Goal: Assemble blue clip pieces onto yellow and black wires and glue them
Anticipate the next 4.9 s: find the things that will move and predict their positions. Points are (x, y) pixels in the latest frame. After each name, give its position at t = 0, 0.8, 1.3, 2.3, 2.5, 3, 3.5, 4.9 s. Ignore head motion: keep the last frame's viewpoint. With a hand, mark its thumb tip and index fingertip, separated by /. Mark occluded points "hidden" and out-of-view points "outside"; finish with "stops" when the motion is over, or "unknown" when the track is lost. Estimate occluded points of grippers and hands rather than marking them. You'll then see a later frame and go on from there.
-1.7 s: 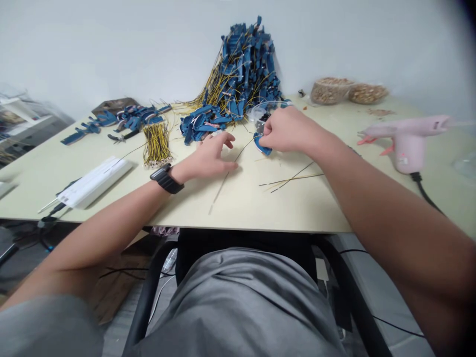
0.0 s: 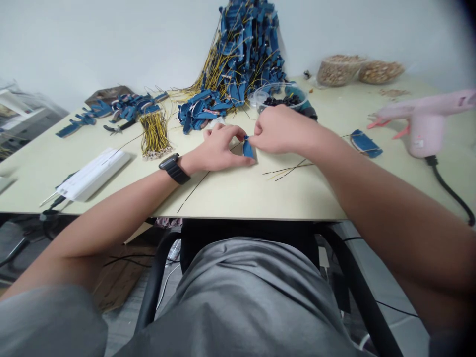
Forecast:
left hand: (255, 166)/(245, 145) (246, 172)/(246, 148) (246, 173)/(246, 149) (245, 174)/(247, 148) (246, 174)/(247, 148) (246, 174)/(247, 148) (248, 173)/(249, 145) outside/(104, 47)
right hand: (257, 140)/(257, 144) (251, 150)/(256, 146) (251, 150)/(256, 145) (251, 150)/(257, 144) (250, 149)/(256, 144) (250, 150)/(256, 144) (251, 145)/(267, 138) (257, 144)/(265, 140)

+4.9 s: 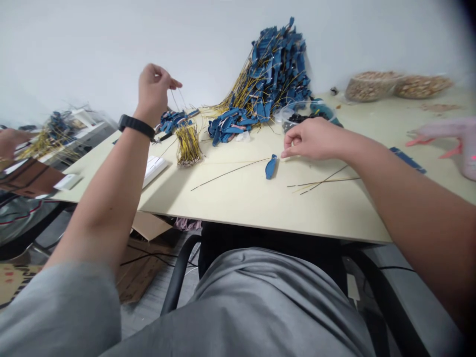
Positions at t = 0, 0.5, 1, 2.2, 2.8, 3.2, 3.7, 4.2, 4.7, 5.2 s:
yellow and black wire pair: (178, 102) (177, 98) (176, 93) (264, 160) (260, 160) stops
right hand: (280, 157)/(289, 153) (282, 155)/(290, 153) (277, 142)/(286, 145) (266, 166)/(271, 165) (273, 174)/(279, 174) (273, 174)/(282, 174) (273, 177)/(280, 176) (272, 177)/(279, 177) (274, 174)/(277, 176) (282, 170)/(276, 176)

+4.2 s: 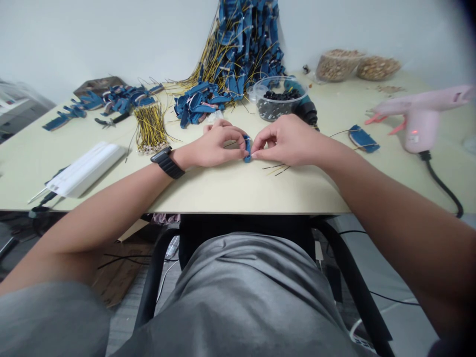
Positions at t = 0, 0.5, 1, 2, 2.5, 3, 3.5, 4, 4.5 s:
right hand: (247, 160)/(254, 160) (250, 157)/(252, 159) (257, 153)/(252, 159) (254, 154)/(252, 162) (256, 151)/(252, 159) (254, 154)/(252, 162) (254, 155)/(252, 163) (253, 156)/(253, 161) (256, 151)/(256, 156)

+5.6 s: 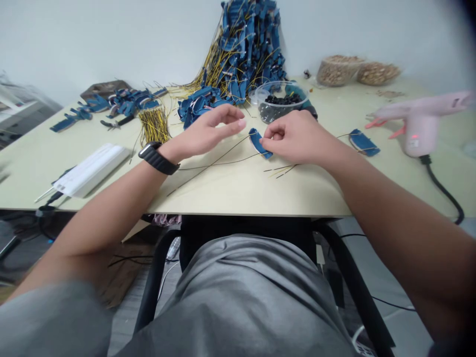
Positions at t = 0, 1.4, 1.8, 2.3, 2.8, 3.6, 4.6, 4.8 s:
blue clip piece with wires: (260, 143) (250, 146) (251, 152) (250, 155) stops
yellow and black wire pair: (216, 166) (216, 203) (200, 192) (183, 177) (184, 177) (185, 174) stops
left hand: (256, 122)/(244, 124) (265, 166)/(247, 141) (258, 169)/(249, 147) (250, 176)/(252, 143) (250, 178)/(250, 148) (247, 178)/(248, 148) (248, 176)/(246, 152) (248, 176)/(245, 152)
right hand: (264, 143)/(267, 150) (253, 152)/(260, 155) (254, 144)/(261, 151) (248, 149)/(254, 144) (250, 150)/(254, 145) (254, 151)/(253, 147) (252, 153)/(254, 147) (249, 154)/(255, 148)

